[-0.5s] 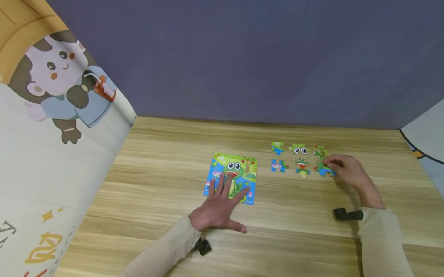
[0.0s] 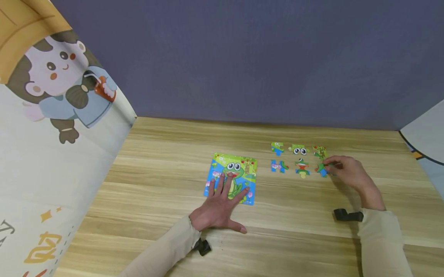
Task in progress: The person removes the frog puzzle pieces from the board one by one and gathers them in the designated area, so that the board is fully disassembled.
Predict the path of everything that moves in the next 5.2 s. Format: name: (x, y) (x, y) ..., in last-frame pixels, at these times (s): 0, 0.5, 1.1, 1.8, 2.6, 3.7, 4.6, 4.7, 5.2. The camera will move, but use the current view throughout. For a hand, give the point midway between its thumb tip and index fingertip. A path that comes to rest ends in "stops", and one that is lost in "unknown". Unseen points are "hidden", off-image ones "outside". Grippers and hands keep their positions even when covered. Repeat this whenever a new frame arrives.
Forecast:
blue corner puzzle piece with lily pad: (208, 189) (208, 189) (208, 189) (208, 189) (208, 189) (214, 186) (214, 184) (216, 182) (242, 177)
right hand: (327, 165) (325, 168) (324, 168) (331, 156) (230, 182) (221, 188) (222, 180) (225, 178) (250, 174)

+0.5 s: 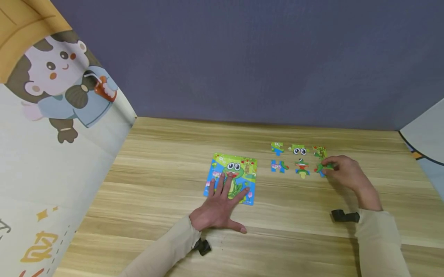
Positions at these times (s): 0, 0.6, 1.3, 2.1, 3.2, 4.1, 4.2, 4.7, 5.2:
blue corner puzzle piece with lily pad: (208, 189) (208, 189) (208, 189) (208, 189) (214, 186) (214, 184) (217, 182) (242, 177) (266, 178)
right hand: (325, 168) (324, 168) (331, 157) (231, 182) (221, 188) (222, 180) (225, 178) (250, 174) (274, 175)

